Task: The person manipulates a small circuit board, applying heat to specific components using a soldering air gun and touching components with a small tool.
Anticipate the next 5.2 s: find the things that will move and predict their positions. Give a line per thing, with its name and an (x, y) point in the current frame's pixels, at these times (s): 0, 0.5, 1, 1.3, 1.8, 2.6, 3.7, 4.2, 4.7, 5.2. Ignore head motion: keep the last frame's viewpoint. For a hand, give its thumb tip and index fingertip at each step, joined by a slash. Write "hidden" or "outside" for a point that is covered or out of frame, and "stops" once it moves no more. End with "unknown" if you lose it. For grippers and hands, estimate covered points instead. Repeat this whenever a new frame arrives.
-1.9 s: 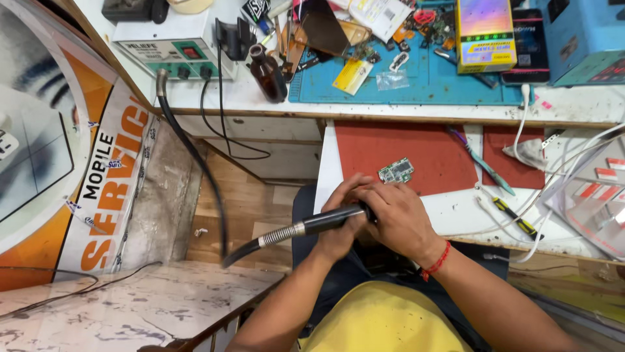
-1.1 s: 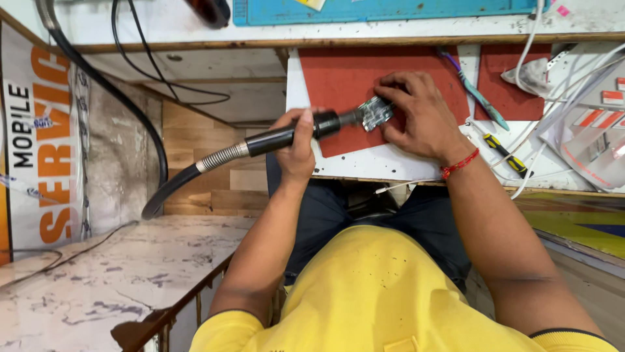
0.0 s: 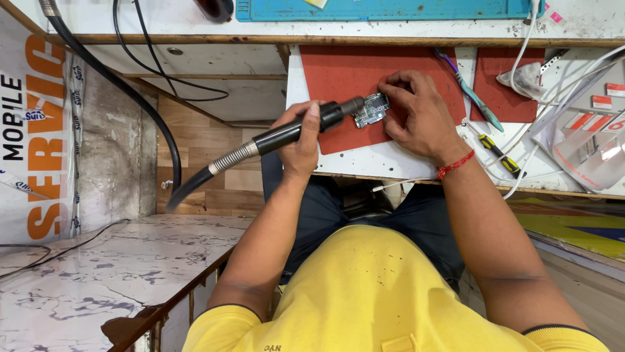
black hot air gun: (295, 129) (292, 131) (289, 135) (296, 137) (291, 125) (300, 133) (304, 134) stops
small green circuit board: (371, 110) (370, 111) (368, 116) (368, 110) (370, 107) (380, 112) (377, 111) (384, 102) (384, 103) (384, 107)
left hand: (316, 109)/(323, 105) (315, 112)/(319, 111) (310, 114)/(313, 112) (318, 120)/(323, 121) (309, 103)/(314, 102) (324, 113)/(328, 110) (326, 120)/(327, 116) (330, 116)/(334, 112) (333, 111)/(334, 108) (329, 112)/(328, 109)
right hand: (388, 120)/(382, 87) (391, 121)/(382, 89) (388, 122)/(379, 90) (392, 115)/(382, 87) (395, 108)/(388, 86) (402, 105)/(392, 89) (401, 112)/(394, 94) (402, 102)/(394, 83) stops

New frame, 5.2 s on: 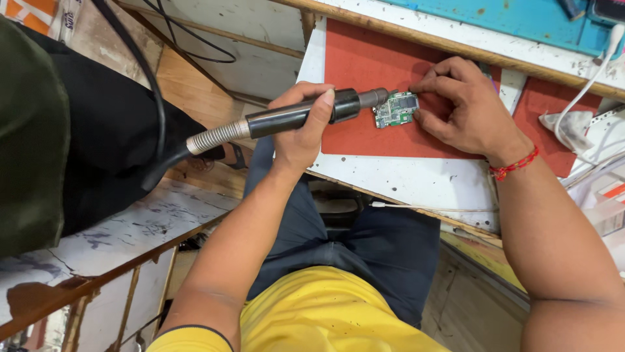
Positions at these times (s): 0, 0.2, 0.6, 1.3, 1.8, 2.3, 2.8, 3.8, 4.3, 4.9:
left hand: (330, 96)/(332, 93) (331, 98)/(334, 97) (339, 101)/(341, 97) (338, 108)/(339, 102) (336, 103)/(337, 98) (335, 99)/(337, 93) (337, 107)/(338, 98) (327, 104)/(328, 95) (337, 105)/(338, 99) (338, 105)/(338, 97)

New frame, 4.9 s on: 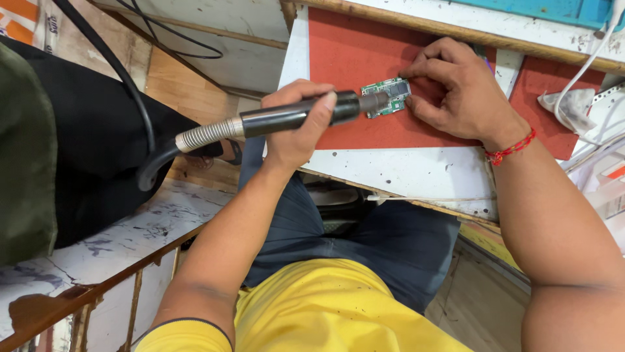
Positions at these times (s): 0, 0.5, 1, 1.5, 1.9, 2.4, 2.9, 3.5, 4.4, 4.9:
black hot air gun: (296, 114) (285, 115) (284, 108) (290, 112) (286, 116) (286, 115) (294, 124) (289, 113) (287, 115) (294, 124)

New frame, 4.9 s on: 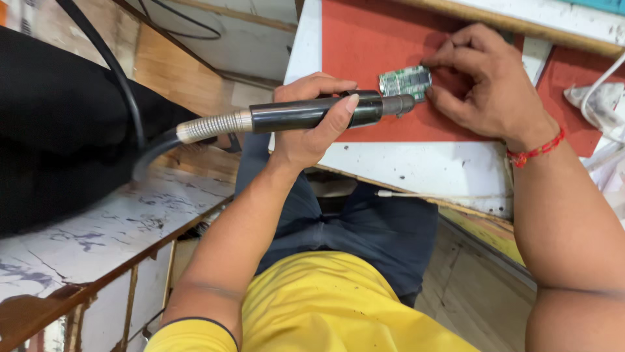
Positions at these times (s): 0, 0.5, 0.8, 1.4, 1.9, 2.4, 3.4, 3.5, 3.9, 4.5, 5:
black hot air gun: (311, 113) (308, 108) (302, 100) (302, 102) (300, 101) (308, 108) (298, 100) (302, 110) (310, 115) (297, 94) (298, 101)
left hand: (347, 94)/(345, 80) (345, 86)/(343, 76) (345, 88)/(344, 79) (340, 85)/(340, 78) (335, 77)/(336, 69) (347, 91)/(343, 80) (340, 87)/(339, 77) (337, 86)/(336, 75) (349, 96)/(346, 84) (339, 82)/(338, 71) (337, 85)/(337, 74)

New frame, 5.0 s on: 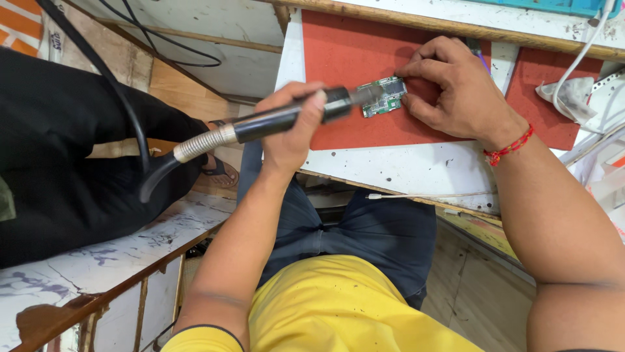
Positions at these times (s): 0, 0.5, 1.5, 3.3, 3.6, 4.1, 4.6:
black hot air gun: (288, 116) (294, 119) (293, 112) (289, 132) (284, 136) (292, 141) (288, 113)
small green circuit board: (382, 96) (382, 96) (386, 95) hidden (381, 114) (381, 121) (385, 98)
left hand: (322, 99)/(322, 90) (325, 99)/(324, 89) (325, 97)/(326, 87) (317, 111)/(320, 101) (310, 122)/(310, 113) (322, 126)/(321, 116) (323, 97)/(323, 89)

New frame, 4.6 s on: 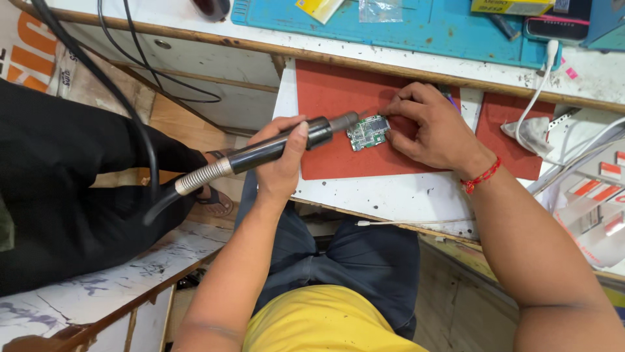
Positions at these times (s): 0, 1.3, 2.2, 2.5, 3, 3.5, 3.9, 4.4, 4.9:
black hot air gun: (277, 147) (274, 150) (283, 153) (278, 152) (287, 160) (281, 160) (276, 155) stops
left hand: (310, 132)/(310, 125) (307, 136)/(307, 128) (313, 139)/(311, 130) (310, 137)/(309, 128) (315, 143)/(314, 132) (307, 140)/(309, 131) stops

